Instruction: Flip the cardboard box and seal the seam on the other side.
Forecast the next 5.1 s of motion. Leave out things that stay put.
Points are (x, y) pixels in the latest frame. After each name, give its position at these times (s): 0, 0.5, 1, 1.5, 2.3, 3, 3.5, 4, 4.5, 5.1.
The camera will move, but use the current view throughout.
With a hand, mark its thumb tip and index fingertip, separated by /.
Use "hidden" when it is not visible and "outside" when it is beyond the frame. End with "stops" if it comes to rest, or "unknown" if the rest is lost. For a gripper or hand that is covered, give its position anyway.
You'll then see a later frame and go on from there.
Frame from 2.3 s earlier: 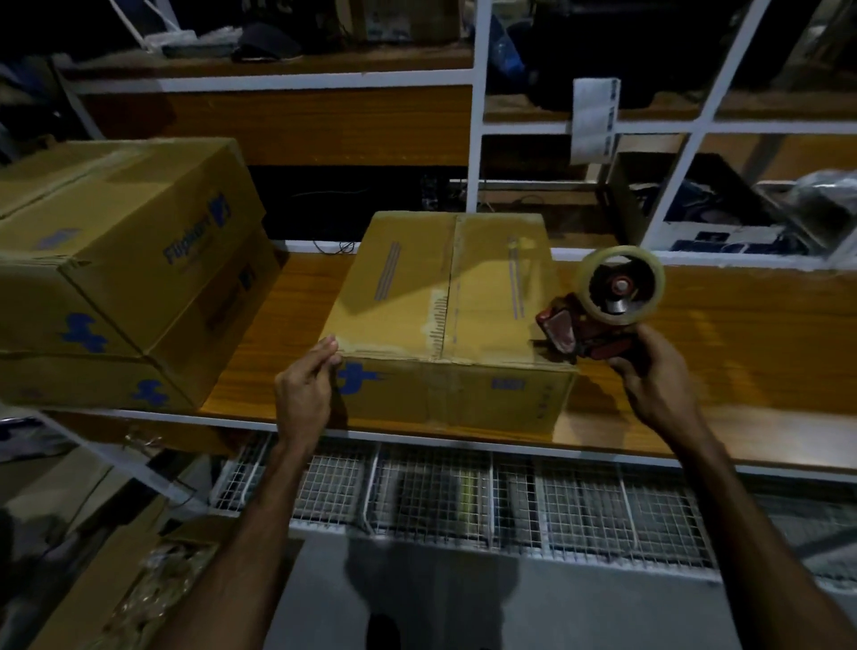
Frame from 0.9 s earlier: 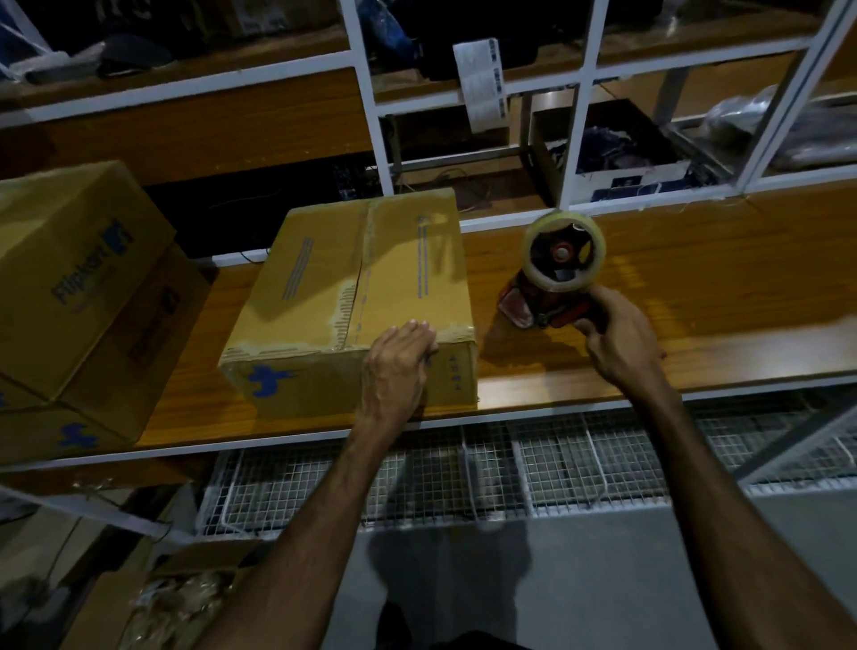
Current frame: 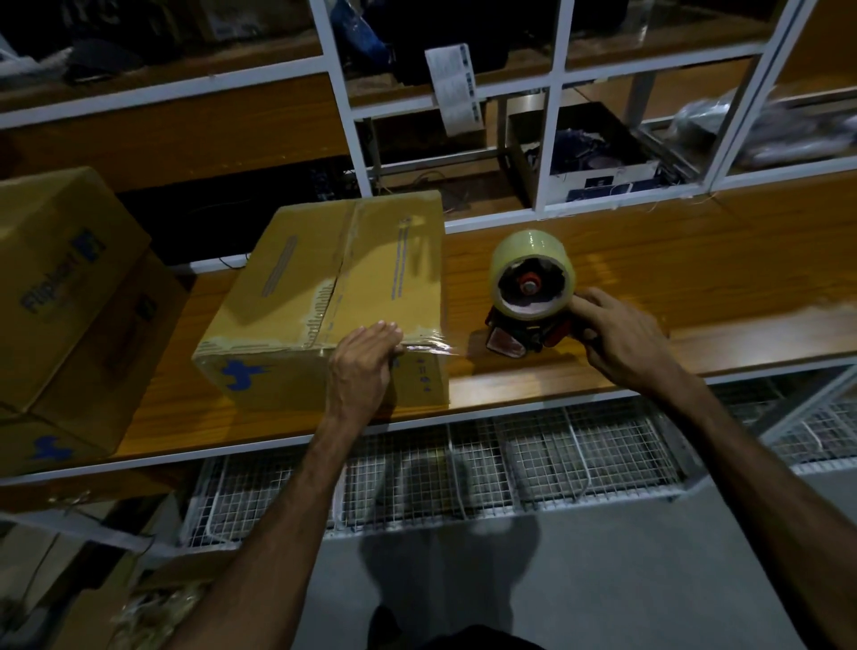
brown cardboard box: (332, 298) (325, 298) (326, 296) (324, 296) (324, 295) (316, 293) (313, 295) (314, 297) (307, 299) (298, 298)
red tape dispenser with tape roll: (533, 302) (491, 339) (531, 319) (510, 318) (509, 326) stops
left hand: (385, 352)/(393, 331) (384, 345)/(386, 326) (387, 346)/(386, 325) (390, 354)/(387, 326) (383, 357)/(387, 325) (382, 356)/(389, 326) (380, 358)/(387, 328) (381, 359)/(388, 329) (321, 368)/(332, 331) (186, 371)/(192, 337)
right hand: (574, 328)/(554, 300) (527, 377)/(510, 350) (538, 353)/(538, 323) (506, 348)/(513, 326) (435, 422)/(441, 359) (415, 377)/(435, 330) (428, 353)/(428, 331) (426, 364)/(426, 356) (412, 380)/(417, 388) (278, 330)/(282, 327)

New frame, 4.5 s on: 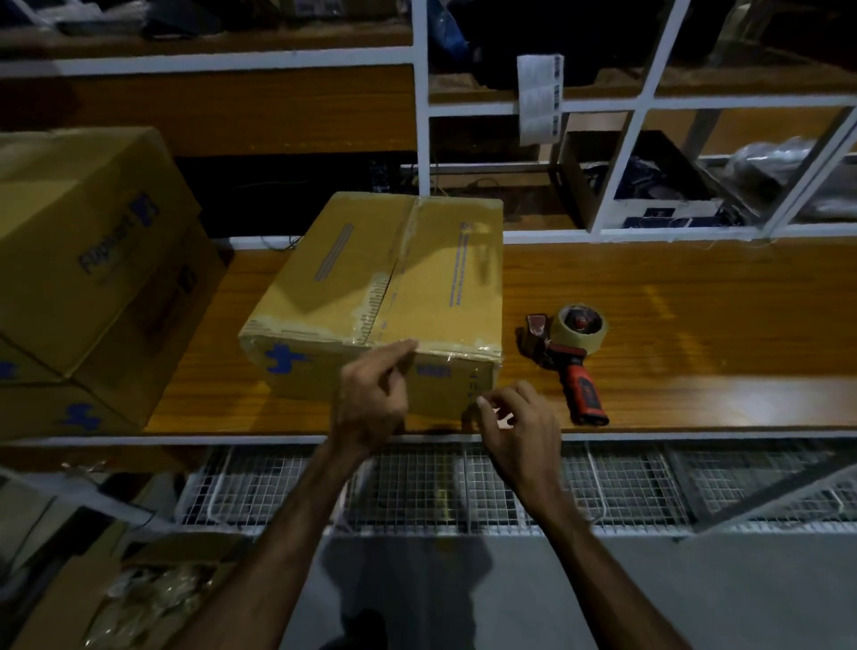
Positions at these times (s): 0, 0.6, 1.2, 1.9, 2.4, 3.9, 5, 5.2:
brown cardboard box: (384, 298) (371, 295) (347, 296) (343, 295) (346, 297) (363, 297) stops
left hand: (389, 372)/(406, 335) (238, 354)/(250, 319) (240, 340)/(252, 334) (259, 338)/(250, 336) (253, 339)/(249, 336) (251, 339)/(250, 333) (421, 374)/(407, 336) (469, 386)/(437, 346)
right hand: (481, 398)/(485, 406) (349, 326)/(351, 323) (317, 341)/(331, 337) (275, 339)/(287, 334) (388, 357)/(398, 347) (489, 363)/(499, 352) (470, 300)/(485, 290) (468, 314)/(465, 306)

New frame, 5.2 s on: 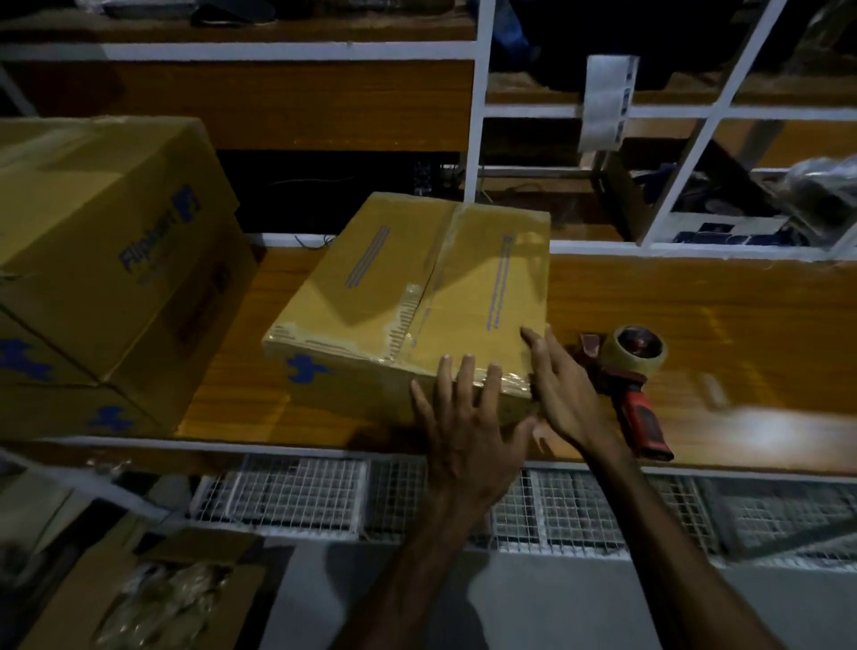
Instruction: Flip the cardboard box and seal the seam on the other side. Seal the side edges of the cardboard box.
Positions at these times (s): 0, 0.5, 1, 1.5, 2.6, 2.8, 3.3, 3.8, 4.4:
brown cardboard box: (418, 306) (392, 330) (398, 313) (382, 317) (411, 321) (423, 314) (421, 313) (420, 311) (407, 310)
red tape dispenser with tape roll: (627, 379) (627, 379) (627, 379) (627, 379) (627, 379) (627, 379) (622, 366) (620, 368) (642, 340)
left hand: (532, 416)/(495, 368) (408, 447)/(381, 414) (275, 413)/(276, 347) (384, 418)/(377, 345) (282, 395)/(294, 367) (287, 373)/(300, 345) (404, 385)/(399, 353) (418, 382)/(411, 353) (544, 342)/(540, 347)
right hand: (535, 337)/(525, 325) (516, 304)/(524, 295) (526, 318)/(541, 313) (451, 404)/(458, 391) (536, 350)/(541, 337) (537, 360)/(547, 347) (621, 404)/(633, 381) (608, 397)/(612, 374) (615, 396)/(629, 370)

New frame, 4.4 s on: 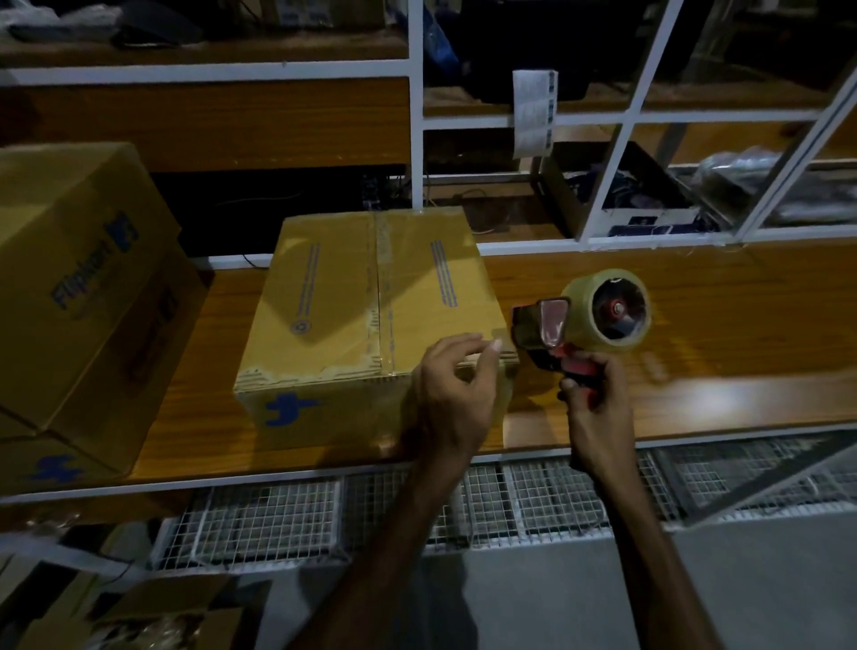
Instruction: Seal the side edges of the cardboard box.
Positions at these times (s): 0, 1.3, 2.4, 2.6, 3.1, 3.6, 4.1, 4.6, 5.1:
red tape dispenser with tape roll: (584, 328) (369, 293) (188, 300) (194, 290) (199, 320) (229, 334) (214, 337) (221, 341) (241, 339)
left hand: (496, 339)/(494, 344) (363, 364)/(366, 365) (182, 393)/(172, 393) (190, 377)/(181, 379) (220, 401)/(218, 405) (258, 409)/(258, 406) (250, 427)/(259, 425) (249, 400)/(252, 383) (238, 408)/(240, 381)
right hand: (566, 382)/(575, 357) (433, 347)/(431, 324) (325, 348)/(316, 327) (326, 331)/(320, 319) (328, 356)/(315, 339) (350, 373)/(324, 355) (335, 368)/(321, 348) (330, 368)/(322, 341) (329, 367)/(322, 340)

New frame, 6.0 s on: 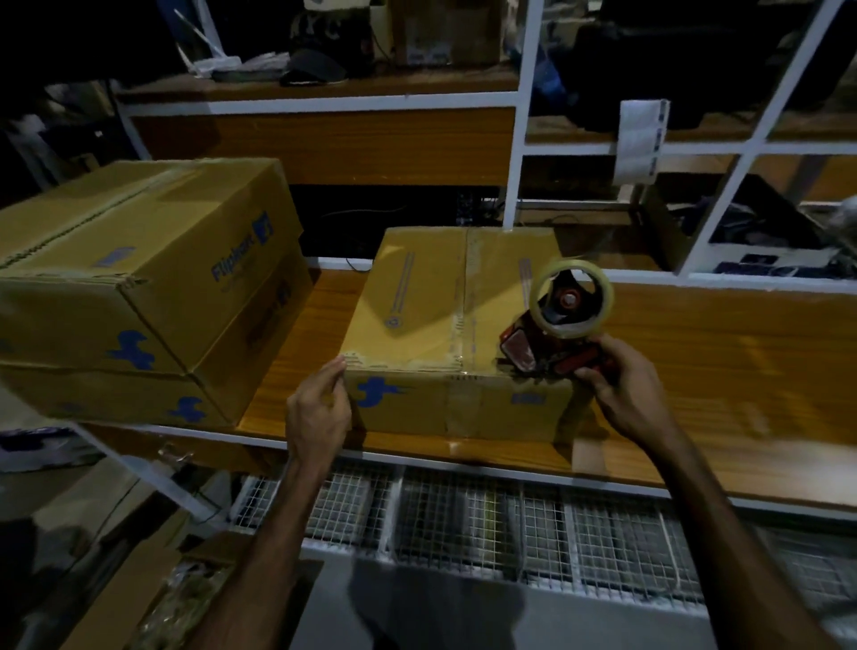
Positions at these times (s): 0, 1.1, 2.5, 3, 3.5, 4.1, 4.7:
brown cardboard box: (465, 331) (469, 328) (478, 330) (472, 330) (474, 329) (476, 331) (482, 329)
red tape dispenser with tape roll: (560, 326) (631, 321) (675, 358) (738, 371) (661, 386) (689, 390) (664, 381)
left hand: (339, 383)/(340, 361) (467, 388)/(476, 361) (566, 393)/(588, 370) (556, 395)/(581, 368) (561, 395)/(581, 366) stops
right hand: (581, 369)/(579, 339) (658, 370)/(650, 338) (683, 406)/(683, 380) (761, 421)/(753, 393) (712, 421)/(687, 388) (693, 425)/(696, 393) (657, 417)/(678, 389)

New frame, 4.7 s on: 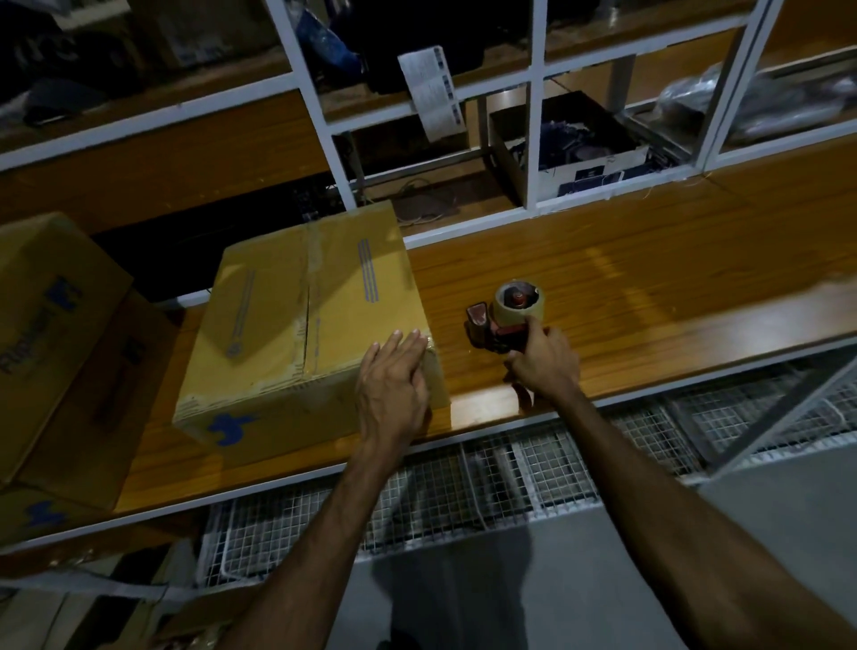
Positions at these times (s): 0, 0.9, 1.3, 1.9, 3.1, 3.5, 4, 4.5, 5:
brown cardboard box: (311, 331) (306, 332) (301, 331) (304, 332) (305, 328) (298, 333) (267, 338) (258, 341) (245, 346)
left hand: (413, 366)/(419, 334) (406, 370)/(419, 335) (406, 371)/(420, 336) (402, 380)/(420, 337) (426, 356)/(416, 345) (404, 380)/(420, 344) (175, 419)/(184, 371) (188, 432)/(182, 402) (190, 429)/(191, 419)
right hand: (513, 354)/(527, 321) (419, 412)/(444, 359) (439, 385)/(443, 347) (431, 358)/(431, 341) (433, 381)/(438, 376) (441, 375)/(437, 375) (335, 350)/(330, 344) (229, 384)/(231, 381) (212, 402)/(235, 390)

